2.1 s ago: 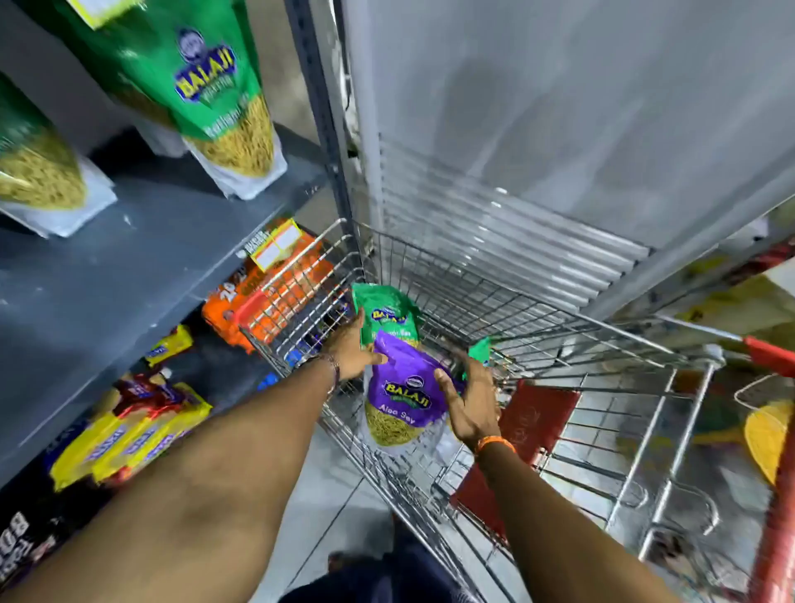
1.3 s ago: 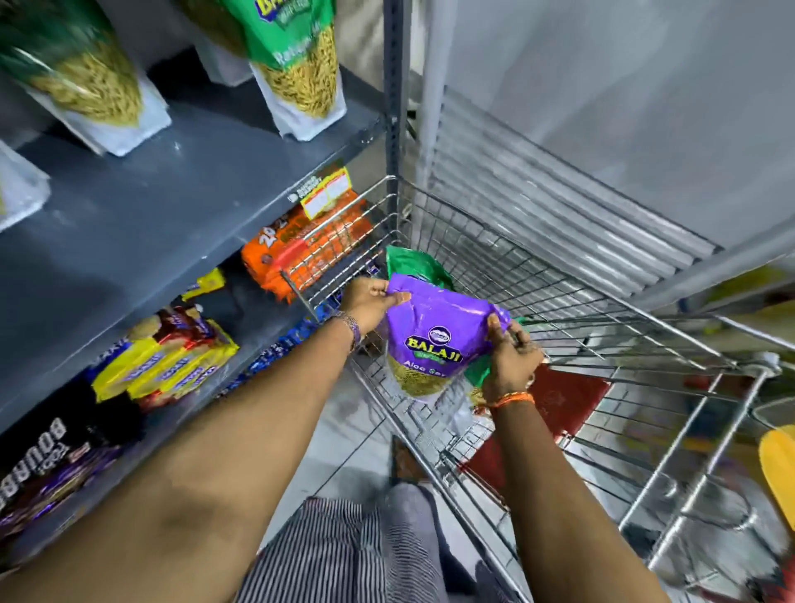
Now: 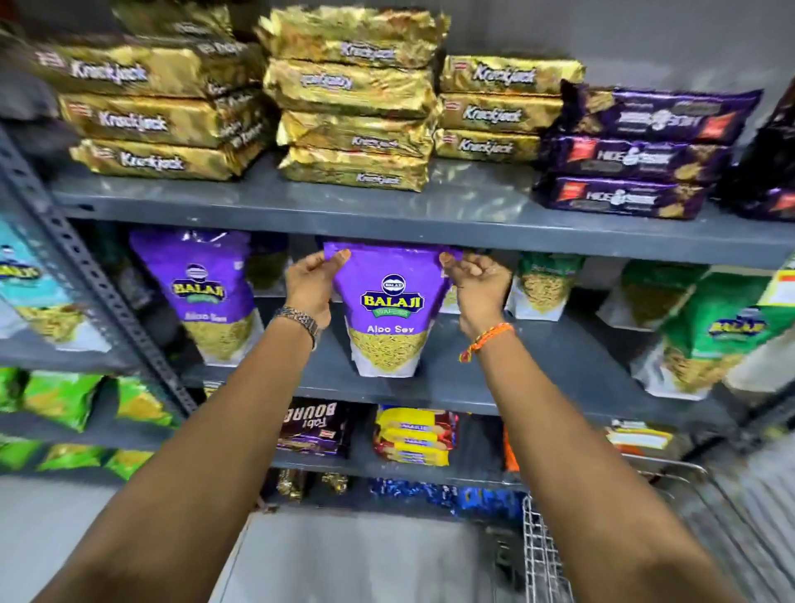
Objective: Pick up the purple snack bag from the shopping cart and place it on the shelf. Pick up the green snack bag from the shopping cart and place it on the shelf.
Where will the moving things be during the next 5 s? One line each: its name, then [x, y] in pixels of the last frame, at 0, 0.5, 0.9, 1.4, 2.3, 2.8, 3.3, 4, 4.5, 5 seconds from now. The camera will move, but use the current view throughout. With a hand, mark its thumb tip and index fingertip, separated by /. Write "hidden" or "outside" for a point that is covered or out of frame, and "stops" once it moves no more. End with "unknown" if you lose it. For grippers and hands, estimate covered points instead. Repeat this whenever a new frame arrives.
purple Balaji Aloo Sev bag: [390, 308] [323, 302] [323, 302] [331, 316] stops
green Balaji Ratlami Sev bag: [665, 582] [665, 582] [665, 582] [665, 582] [662, 594] outside [617, 595] [678, 441] [609, 323] [599, 323]
left hand: [344, 257]/[339, 256] [277, 253]/[262, 251] [269, 270]/[250, 265] [397, 340]/[388, 327] [653, 536]/[666, 545] [654, 552]/[621, 554] [633, 536]/[600, 531] [658, 382]/[654, 379] [600, 281]/[597, 277] [585, 289]/[585, 280]
right hand: [434, 266]/[452, 262] [363, 257]/[384, 255] [373, 274]/[378, 264] [504, 335]/[514, 313] unknown

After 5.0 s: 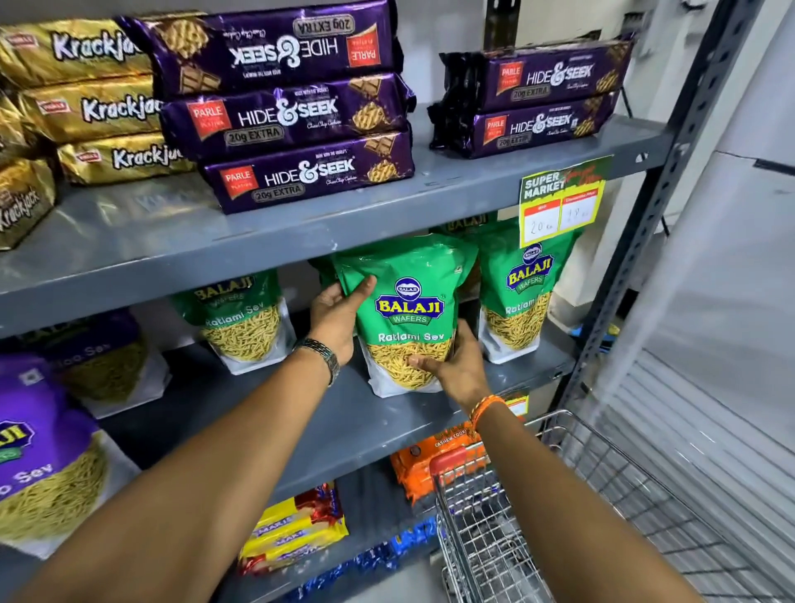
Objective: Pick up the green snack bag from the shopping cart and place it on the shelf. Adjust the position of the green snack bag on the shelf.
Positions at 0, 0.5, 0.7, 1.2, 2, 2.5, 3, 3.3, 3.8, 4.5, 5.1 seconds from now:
green Balaji Ratlami Sev bag: outside outside outside outside outside outside [483, 476] [291, 391] [254, 389] [250, 390] [243, 380]
left hand: [376, 287]/[371, 277] [400, 369]/[385, 359] [492, 475]/[481, 452] outside outside outside [414, 569]/[412, 495] [281, 478]/[283, 430] [250, 417]/[241, 381] [223, 372]/[203, 344] [279, 440]/[248, 402]
right hand: [412, 367]/[436, 329] [608, 439]/[616, 402] [759, 594]/[754, 553] outside outside outside [547, 415]/[557, 427] [350, 328]/[369, 330] [308, 318]/[312, 314] [395, 356]/[453, 340] [404, 391]/[417, 350]

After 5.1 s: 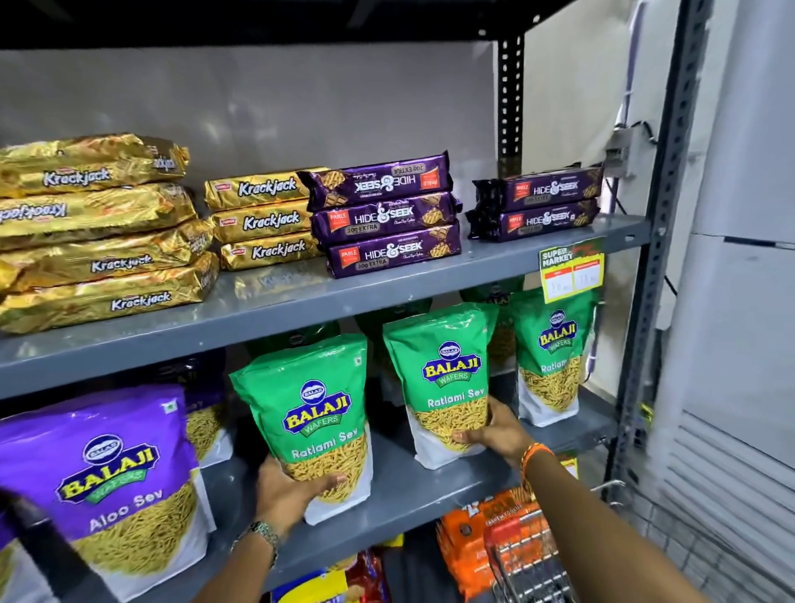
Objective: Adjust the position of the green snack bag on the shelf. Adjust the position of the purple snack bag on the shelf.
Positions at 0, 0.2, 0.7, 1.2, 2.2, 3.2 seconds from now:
purple Balaji Aloo Sev bag: [114, 491] [114, 491] [114, 491] [114, 491] [122, 486] [151, 480]
left hand: [345, 485]/[316, 452] [340, 487]/[312, 452] [342, 487]/[312, 451] [339, 485]/[309, 451] [111, 571]/[94, 544] [120, 580]/[119, 531]
right hand: [456, 443]/[464, 408] [458, 443]/[463, 408] [462, 444]/[461, 407] [458, 445]/[456, 409] [158, 547]/[191, 480] [197, 542]/[219, 499]

